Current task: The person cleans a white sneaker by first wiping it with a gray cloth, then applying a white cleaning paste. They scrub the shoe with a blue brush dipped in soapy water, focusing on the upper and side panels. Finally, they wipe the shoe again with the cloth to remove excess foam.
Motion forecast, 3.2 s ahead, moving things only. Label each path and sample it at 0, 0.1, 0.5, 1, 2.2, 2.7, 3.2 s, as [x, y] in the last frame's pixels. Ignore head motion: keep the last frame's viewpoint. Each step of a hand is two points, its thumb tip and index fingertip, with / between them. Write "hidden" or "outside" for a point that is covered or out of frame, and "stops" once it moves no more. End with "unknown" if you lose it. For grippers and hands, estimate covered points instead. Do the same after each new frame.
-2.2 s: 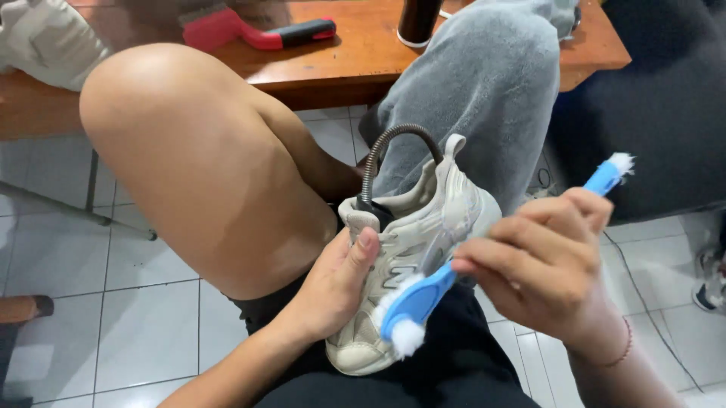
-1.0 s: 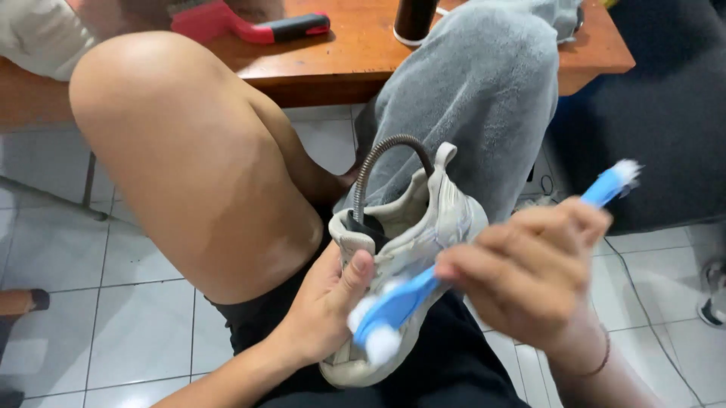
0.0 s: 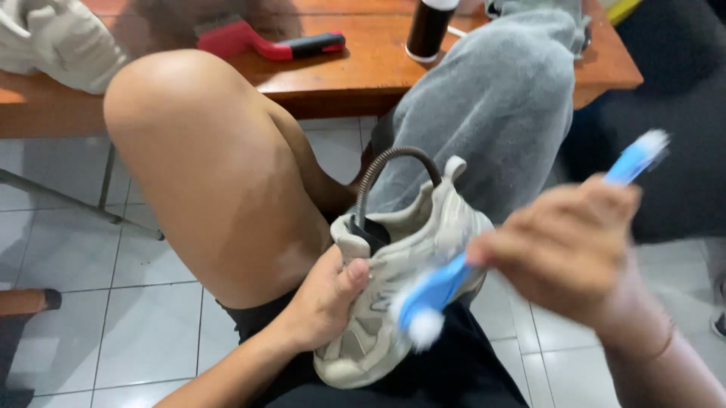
white sneaker with spring shoe tree: [397, 278] [397, 275] [396, 273] [407, 292] hidden [448, 271] [448, 268]
blue double-ended brush: [528, 236] [590, 169] [543, 207] [604, 153] [687, 227] [634, 263] [593, 285]
left hand: [365, 262]/[340, 287] [361, 265]/[376, 258] [374, 258]/[394, 247] [390, 285]/[407, 241] unknown
right hand: [476, 244]/[479, 255] [513, 183]/[525, 194] [508, 206]/[503, 214] [545, 154]/[560, 153] [633, 230]/[596, 234] [598, 259]/[586, 262] [582, 268]/[572, 268]

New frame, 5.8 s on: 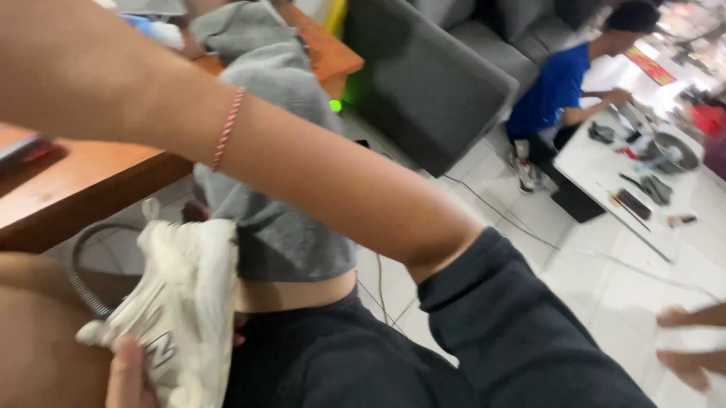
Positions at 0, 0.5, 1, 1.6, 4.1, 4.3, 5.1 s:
white sneaker with spring shoe tree: [179, 317] [183, 319] [177, 334] [208, 294] hidden hidden [333, 273]
large gray cloth: [278, 204] [278, 204] [278, 204] [308, 187] [260, 215] [396, 181] [410, 167]
left hand: [130, 341]/[203, 304] [156, 321]/[155, 273] [138, 345]/[145, 291] [151, 327]/[197, 289] unknown

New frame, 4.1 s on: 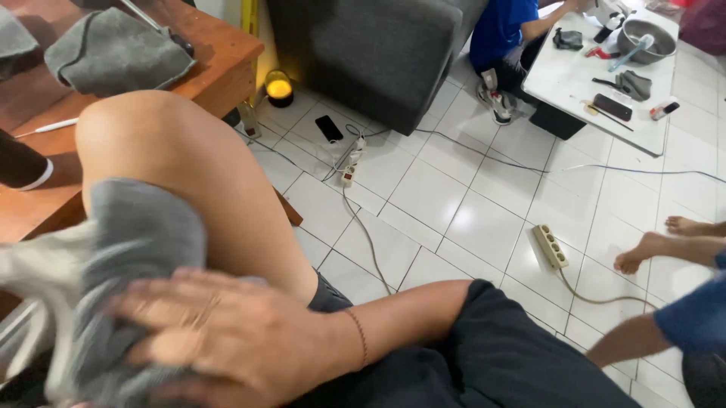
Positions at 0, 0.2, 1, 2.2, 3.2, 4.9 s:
white sneaker with spring shoe tree: hidden hidden [255, 310] [262, 342] outside outside
large gray cloth: [142, 278] [245, 219] [293, 180] [301, 235] [251, 218] hidden
right hand: [177, 364]/[127, 347] [245, 240]/[239, 180] [279, 225]/[288, 179] [282, 254]/[283, 218] [369, 174]/[334, 144] unknown

